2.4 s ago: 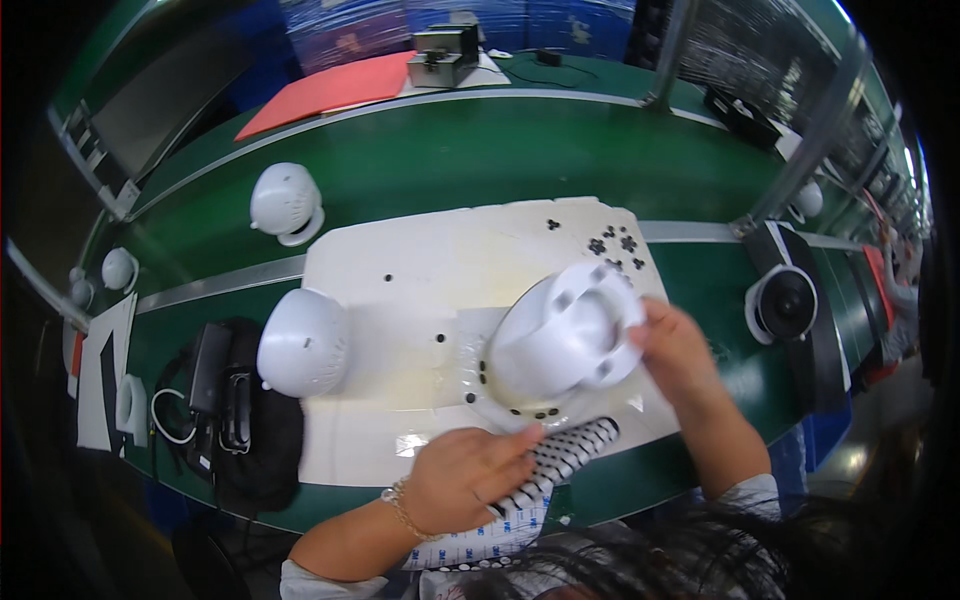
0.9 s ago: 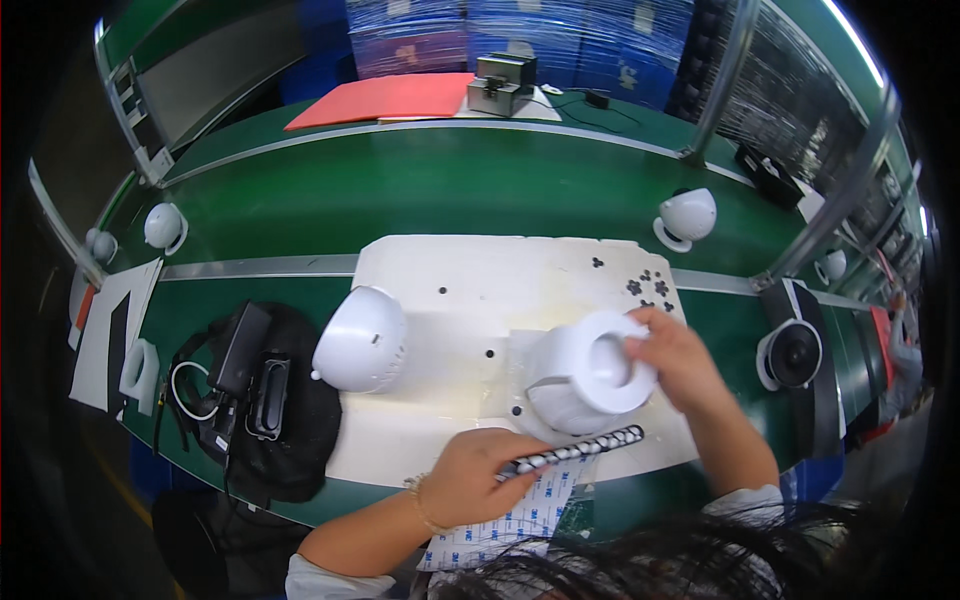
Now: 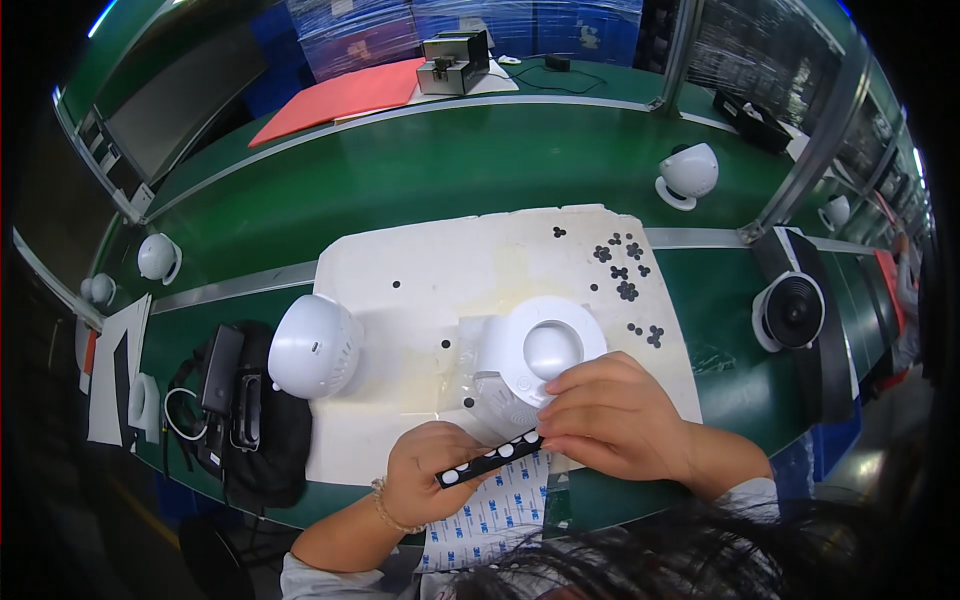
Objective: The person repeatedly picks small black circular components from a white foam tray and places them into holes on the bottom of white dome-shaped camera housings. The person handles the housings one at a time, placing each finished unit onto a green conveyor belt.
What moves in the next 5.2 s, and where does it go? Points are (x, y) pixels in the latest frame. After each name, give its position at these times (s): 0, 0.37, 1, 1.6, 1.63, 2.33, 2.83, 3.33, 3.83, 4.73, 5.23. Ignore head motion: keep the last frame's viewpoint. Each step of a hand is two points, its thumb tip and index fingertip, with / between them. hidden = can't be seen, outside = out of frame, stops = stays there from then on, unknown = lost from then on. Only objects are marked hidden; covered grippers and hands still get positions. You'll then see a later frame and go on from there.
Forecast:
white dome camera housing: (540, 357) (540, 357) (540, 357) (540, 357) (540, 357) (550, 375) (552, 373) (541, 372) (540, 370) (533, 371) (536, 379)
sheet of black adhesive dots: (502, 454) (505, 447) (491, 460) (534, 447) (534, 443) (544, 456) (545, 454) (542, 457) (536, 454) (535, 449) (537, 447)
left hand: (486, 470)/(479, 461) (486, 467)/(483, 458) (491, 472)/(499, 452) (496, 467)/(500, 445) (495, 462)/(498, 440) (486, 476)/(510, 456) (486, 477)/(510, 455) (491, 476)/(515, 452) (494, 473)/(516, 448) (498, 460)/(521, 444) (507, 460)/(520, 443)
right hand: (555, 448)/(548, 425) (572, 468)/(556, 459) (533, 501)/(507, 502) (550, 519)/(519, 500) (558, 518)/(524, 489) (608, 349)/(611, 263) (607, 351)/(609, 276) (561, 356)/(568, 275) (573, 377)/(568, 330) (561, 419)/(559, 411) (547, 470)/(546, 443)

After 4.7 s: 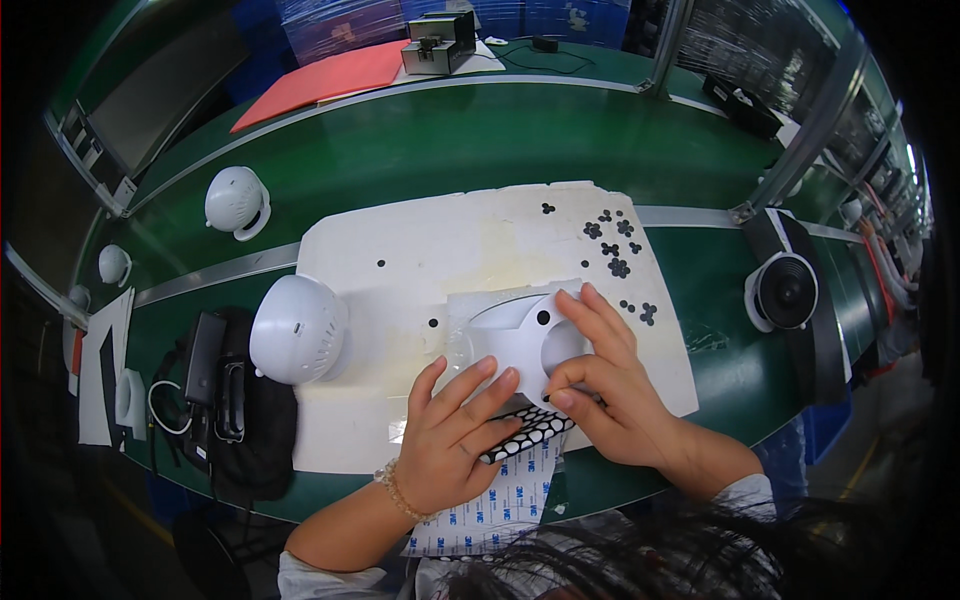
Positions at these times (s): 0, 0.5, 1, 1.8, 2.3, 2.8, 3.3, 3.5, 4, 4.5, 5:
white dome camera housing: (531, 345) (534, 353) (542, 351) (538, 351) (532, 244) (491, 115) stops
white dome camera housing: (237, 201) (237, 201) (237, 201) (237, 201) (237, 201) (237, 201) (401, 149) (459, 232) (535, 345) stops
sheet of black adhesive dots: (530, 430) (532, 428) (545, 423) (543, 423) (547, 436) (562, 447) (560, 451) (549, 456) (500, 415) (501, 419) (493, 426)
small black round pad: (589, 311) (589, 311) (589, 311) (589, 311) (605, 192) hidden hidden hidden hidden hidden hidden
small black round pad: (543, 316) (543, 316) (543, 316) (543, 316) (565, 190) hidden hidden hidden hidden hidden hidden
small black round pad: (546, 397) (546, 394) (546, 394) (546, 394) (589, 262) hidden hidden hidden hidden hidden hidden
left hand: (492, 443)/(516, 426) (500, 442)/(514, 424) (496, 446)/(509, 428) (488, 447)/(506, 427) (496, 455)/(513, 438) (515, 469)/(542, 453) (516, 475)/(546, 463) (503, 483)/(532, 468) (470, 435)/(461, 424) (474, 443)/(455, 430) (475, 451)/(455, 441)
right hand: (557, 398)/(554, 390) (543, 452)/(542, 424) (611, 376)/(608, 370) (611, 414)/(613, 368) (624, 249)/(609, 227) (478, 200)/(477, 197) (440, 151)/(453, 135) (549, 184)/(540, 185) (568, 433)/(571, 356) (575, 422)/(567, 391) (557, 425)/(543, 391)

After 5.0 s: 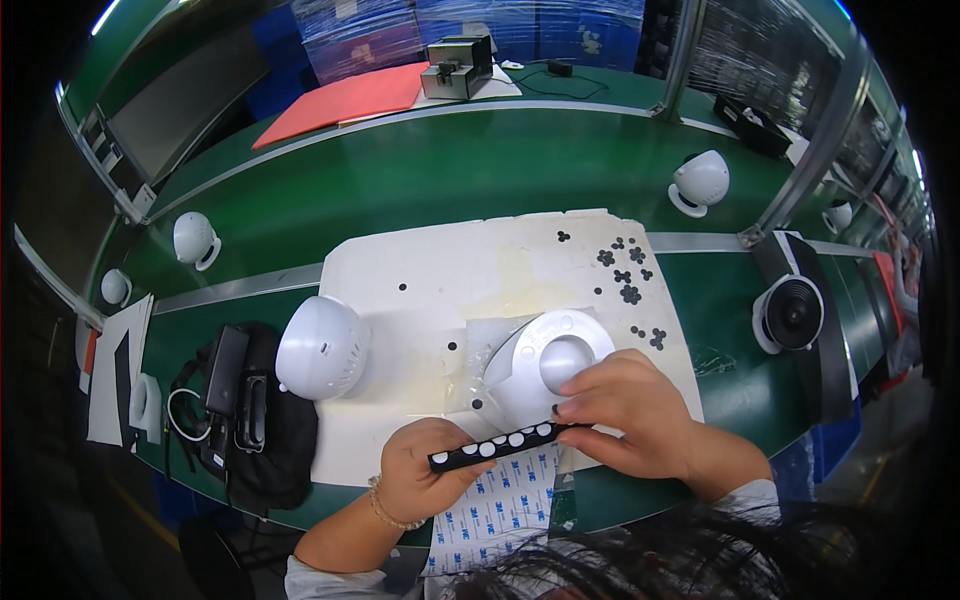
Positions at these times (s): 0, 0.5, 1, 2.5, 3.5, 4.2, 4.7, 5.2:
sheet of black adhesive dots: (507, 444) (509, 443) (522, 452) (552, 459) (551, 461) (554, 460) stops
small black round pad: hidden hidden hidden hidden (574, 371) (584, 419) stops
left hand: (490, 467)/(471, 457) (495, 470)/(472, 464) (498, 472)/(477, 458) (510, 473)/(523, 460) (510, 473)/(528, 458) (515, 471)/(527, 456) stops
right hand: (567, 444)/(555, 412) (574, 480)/(578, 474) (554, 479)/(544, 463) (590, 359)/(593, 315) (589, 415)/(584, 390) (589, 423)/(588, 416) (590, 424)/(586, 417) (592, 456)/(599, 423)

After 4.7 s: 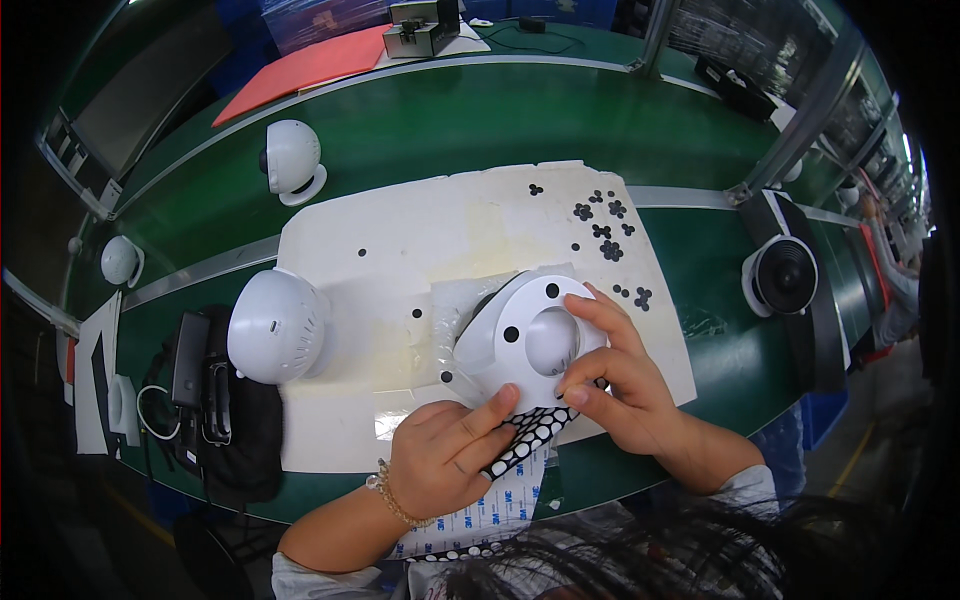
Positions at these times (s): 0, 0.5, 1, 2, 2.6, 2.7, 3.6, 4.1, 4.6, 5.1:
white dome camera housing: (526, 337) (532, 337) (533, 337) (534, 338) (571, 249) (574, 165) (633, 124) stops
white dome camera housing: (293, 160) (293, 160) (293, 160) (293, 160) (293, 160) (293, 160) (471, 193) (492, 351) (510, 343) (510, 343)
sheet of black adhesive dots: (533, 435) (536, 430) (541, 422) (536, 423) (544, 435) (548, 441) (547, 436) (512, 443) (496, 438) (481, 455)
small black round pad: hidden hidden (606, 387) (590, 354) hidden hidden hidden hidden hidden hidden
left hand: (488, 449)/(502, 433) (493, 447)/(504, 431) (498, 448)/(502, 428) (491, 448)/(494, 434) (486, 457)/(501, 444) (497, 456)/(507, 448) (497, 479)/(514, 449) (490, 464)/(494, 436) (486, 452)/(459, 445) (486, 457)/(469, 442)
right hand: (570, 399)/(565, 391) (574, 434)/(580, 399) (603, 398)/(604, 392) (598, 357)/(597, 349) (636, 215)/(619, 216) (617, 170)/(608, 173) (523, 158)/(521, 159) (549, 396)/(552, 346) (515, 462)/(497, 451) (497, 484)/(472, 489)

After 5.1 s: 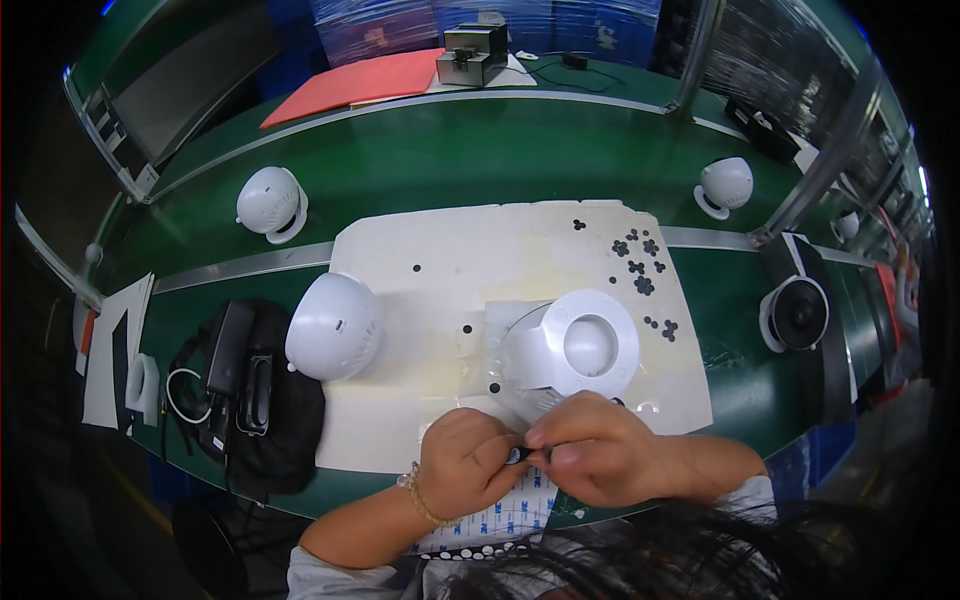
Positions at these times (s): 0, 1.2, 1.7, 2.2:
sheet of black adhesive dots: (530, 454) (568, 443) stops
left hand: (528, 461)/(515, 446) (525, 456)/(529, 452) (531, 461)/(534, 449) (531, 458)/(537, 445)
right hand: (546, 478)/(530, 477) (624, 352)/(624, 317) (583, 352)/(574, 298) (595, 388)/(584, 354)

